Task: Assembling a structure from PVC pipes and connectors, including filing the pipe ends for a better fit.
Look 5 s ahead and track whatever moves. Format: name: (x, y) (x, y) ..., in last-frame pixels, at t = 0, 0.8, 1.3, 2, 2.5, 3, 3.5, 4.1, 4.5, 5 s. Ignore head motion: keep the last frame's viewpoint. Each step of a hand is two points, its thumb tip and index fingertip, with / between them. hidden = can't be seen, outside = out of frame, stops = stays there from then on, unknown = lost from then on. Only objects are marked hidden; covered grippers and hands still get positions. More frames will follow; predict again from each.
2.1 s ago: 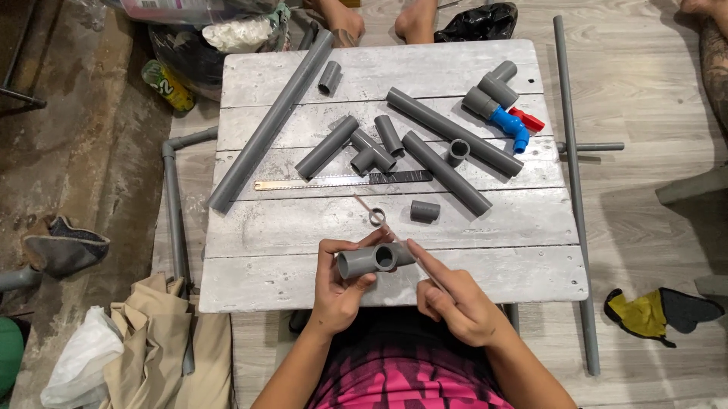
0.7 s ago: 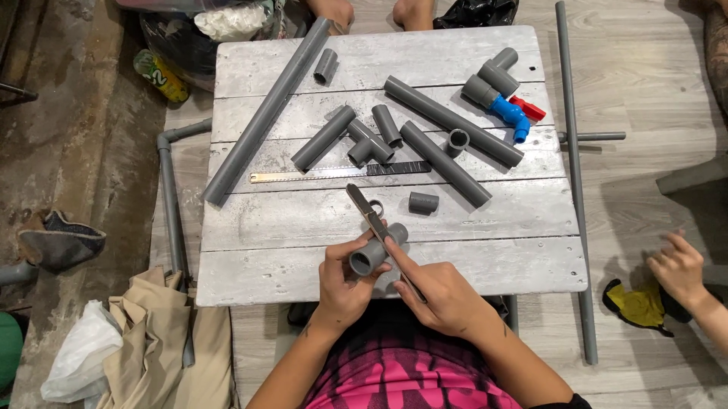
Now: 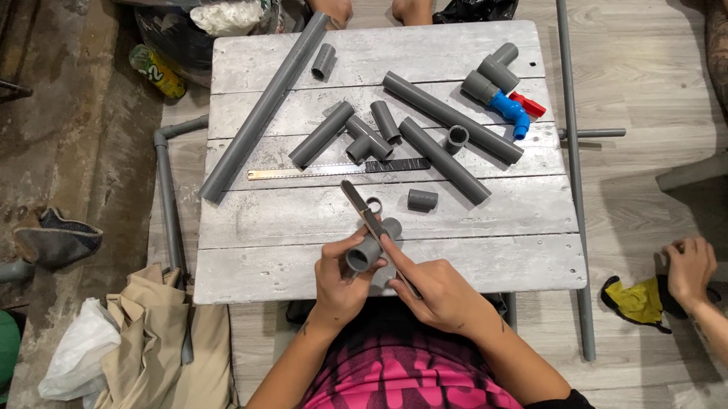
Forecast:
gray PVC tee with cut-down branch: (374, 244) (371, 243) (381, 251) (361, 235) (366, 238) (366, 240) (370, 241) (366, 240) (370, 243) (374, 252)
flat dark sanding file: (380, 239) (385, 235) (382, 224) (394, 237) (390, 241) (394, 253) (392, 253) (400, 261) (418, 252) (412, 263)
left hand: (392, 261)/(365, 241) (387, 255)/(362, 235) (399, 266)/(379, 245) (380, 248)/(352, 229) (377, 249)/(350, 233) (381, 252)/(354, 240) (387, 255)/(363, 242) (385, 253)/(357, 243) (389, 256)/(363, 248) (383, 268)/(357, 246)
right hand: (396, 277)/(380, 231) (413, 271)/(386, 232) (410, 260)/(384, 220) (425, 259)/(400, 235) (416, 265)/(390, 241) (404, 269)/(381, 244) (404, 268)/(379, 242) (412, 276)/(385, 252) (426, 268)/(404, 238) (428, 275)/(406, 256)

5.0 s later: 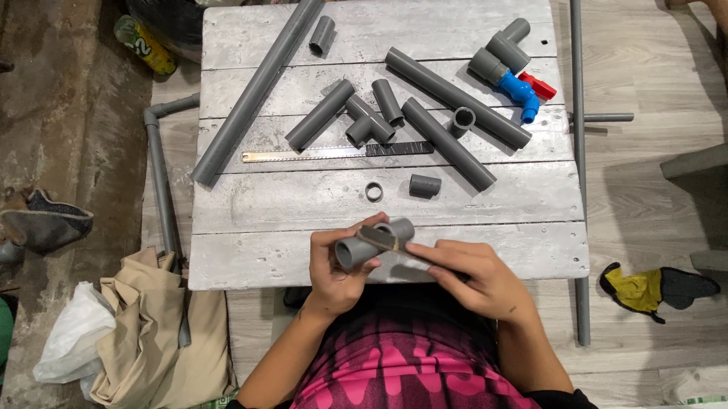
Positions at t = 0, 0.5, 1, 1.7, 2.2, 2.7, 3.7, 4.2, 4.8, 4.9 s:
gray PVC tee with cut-down branch: (374, 242) (371, 257) (355, 254) (358, 254) (366, 260) (369, 259) (364, 249) (352, 243) (369, 252) (353, 245)
flat dark sanding file: (414, 254) (417, 250) (398, 257) (390, 255) (390, 252) (385, 239) (383, 229) (376, 238) stops
left hand: (384, 258)/(357, 236) (341, 241)/(367, 217) (336, 223)/(376, 221) (341, 222)/(381, 221) (356, 228)/(390, 224) (347, 224)/(380, 216) (346, 215)/(386, 218) (338, 215)/(374, 209) (355, 222)/(384, 216) (348, 221)/(376, 211)
right hand: (431, 267)/(408, 247) (431, 265)/(412, 245) (414, 270)/(391, 251) (403, 269)/(378, 248) (405, 268)/(377, 243) (402, 257)/(376, 229) (402, 248)/(381, 221) (396, 254)/(368, 229) stops

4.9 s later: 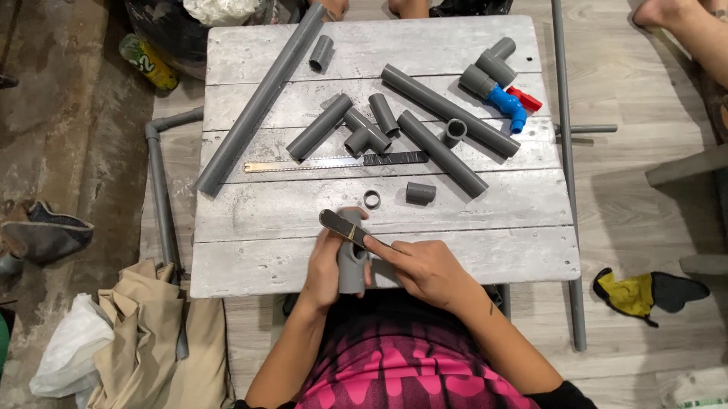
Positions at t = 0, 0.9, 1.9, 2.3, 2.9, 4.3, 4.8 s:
gray PVC tee with cut-down branch: (351, 251) (360, 260) (350, 252) (343, 244) (344, 244) (362, 234) (360, 237)
flat dark sanding file: (372, 242) (374, 240) (380, 225) (370, 235) (369, 233) (392, 203) (388, 208)
left hand: (346, 228)/(373, 219) (347, 226)/(373, 216) (338, 216)/(376, 215) (339, 216)/(373, 216) (344, 219)/(369, 212) (367, 243)/(331, 219) (359, 246)/(327, 228)
right hand: (394, 258)/(363, 236) (393, 255)/(362, 231) (400, 244)/(378, 218) (389, 254)/(365, 232) (389, 253)/(364, 229) (414, 233)/(398, 198) (412, 237)/(396, 206)

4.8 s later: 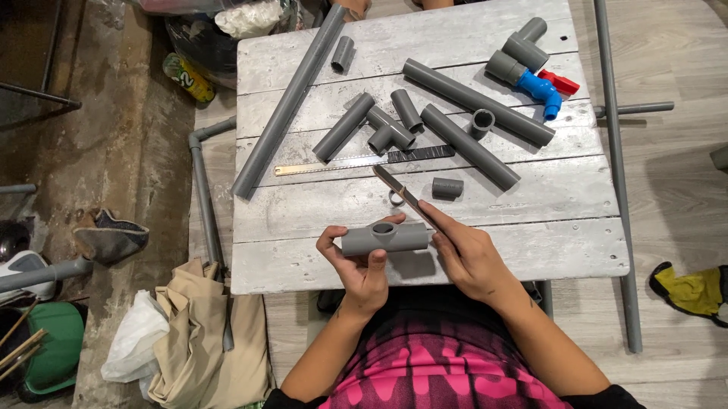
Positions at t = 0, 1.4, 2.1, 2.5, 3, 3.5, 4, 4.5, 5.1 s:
gray PVC tee with cut-down branch: (384, 237) (385, 239) (388, 239) (392, 238) (395, 224) (393, 222) (386, 223) (379, 219) (390, 227)
flat dark sanding file: (414, 207) (412, 211) (413, 209) (427, 200) (409, 216) (402, 214) (398, 216) (394, 216) (430, 202)
left hand: (383, 246)/(351, 230) (384, 250)/(354, 236) (389, 248)/(359, 237) (405, 248)/(373, 230) (410, 240)/(389, 211) (409, 237)/(388, 209) (406, 234)/(385, 213) (395, 231)/(377, 208) (397, 240)/(375, 222)
right hand: (440, 235)/(423, 204) (437, 235)/(419, 205) (439, 234)/(421, 204) (448, 231)/(436, 197) (429, 243)/(412, 213) (420, 243)/(400, 214) (418, 246)/(396, 219) (416, 244)/(395, 218) (444, 237)/(446, 198)

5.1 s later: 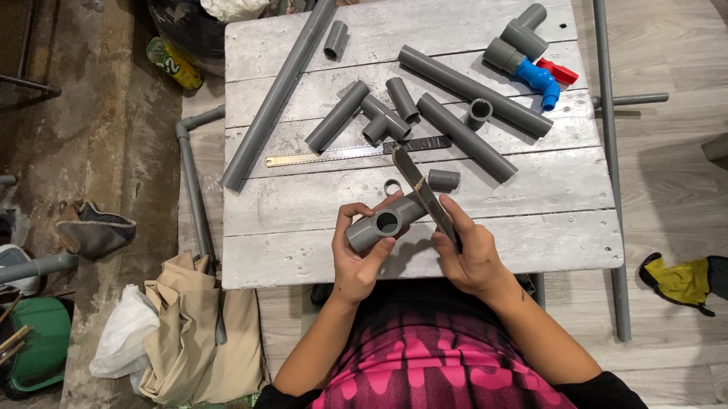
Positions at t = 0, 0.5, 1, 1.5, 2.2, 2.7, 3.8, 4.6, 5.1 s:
gray PVC tee with cut-down branch: (387, 223) (377, 227) (386, 217) (396, 219) (373, 211) (352, 211) (334, 67) (366, 81) (380, 84)
flat dark sanding file: (427, 198) (430, 193) (440, 177) (434, 231) stops
medium gray PVC pipe: (466, 137) (466, 137) (466, 137) (466, 137) (466, 137) (466, 137) (439, 94) (462, 82) (477, 74)
left hand: (394, 236)/(371, 218) (378, 229)/(367, 214) (393, 224)/(377, 209) (410, 233)/(395, 194) (370, 216)/(363, 192) (332, 195)/(351, 172) (310, 58)/(317, 47) (361, 75)/(360, 64) (385, 92)/(380, 69)
right hand: (440, 234)/(443, 194) (443, 226)/(442, 189) (431, 212)/(443, 166) (409, 261)/(400, 212) (427, 236)/(415, 216) (472, 186)/(469, 165) (465, 107)/(452, 75) (491, 92)/(480, 65) (508, 75)/(503, 54)

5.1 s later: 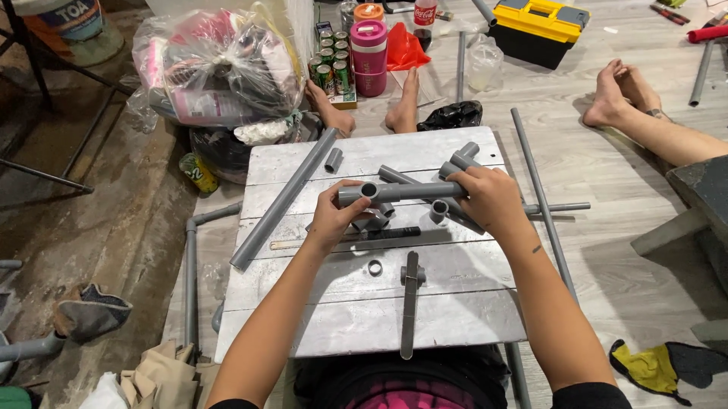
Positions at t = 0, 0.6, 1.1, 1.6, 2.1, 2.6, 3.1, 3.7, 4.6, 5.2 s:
gray PVC tee with cut-down branch: (367, 193) (366, 194) (363, 191) (362, 192) (360, 192) (360, 190) (390, 210) (403, 208) (437, 177) (437, 181)
medium gray PVC pipe: (435, 190) (433, 190) (431, 191) (429, 191) (427, 193) (428, 192) (461, 218) (472, 221) (507, 202) (508, 200)
long gray PVC pipe: (284, 199) (284, 199) (284, 199) (284, 199) (284, 199) (284, 199) (284, 199) (285, 195) (307, 168) (313, 171)
left hand: (371, 198)/(368, 184) (369, 198)/(368, 185) (366, 196)/(365, 183) (367, 194)/(363, 182) (366, 195)/(361, 181) (367, 194)/(361, 181) (396, 226)/(388, 199) (310, 181)/(304, 165) (306, 172)/(321, 157) (308, 176)/(332, 161)
right hand: (458, 192)/(452, 179) (454, 184)/(449, 177) (455, 191)/(449, 179) (453, 196)/(448, 181) (449, 198)/(445, 183) (444, 203)/(440, 182) (420, 226)/(404, 191) (410, 222)/(413, 201) (443, 193)/(447, 173) (441, 194)/(443, 173)

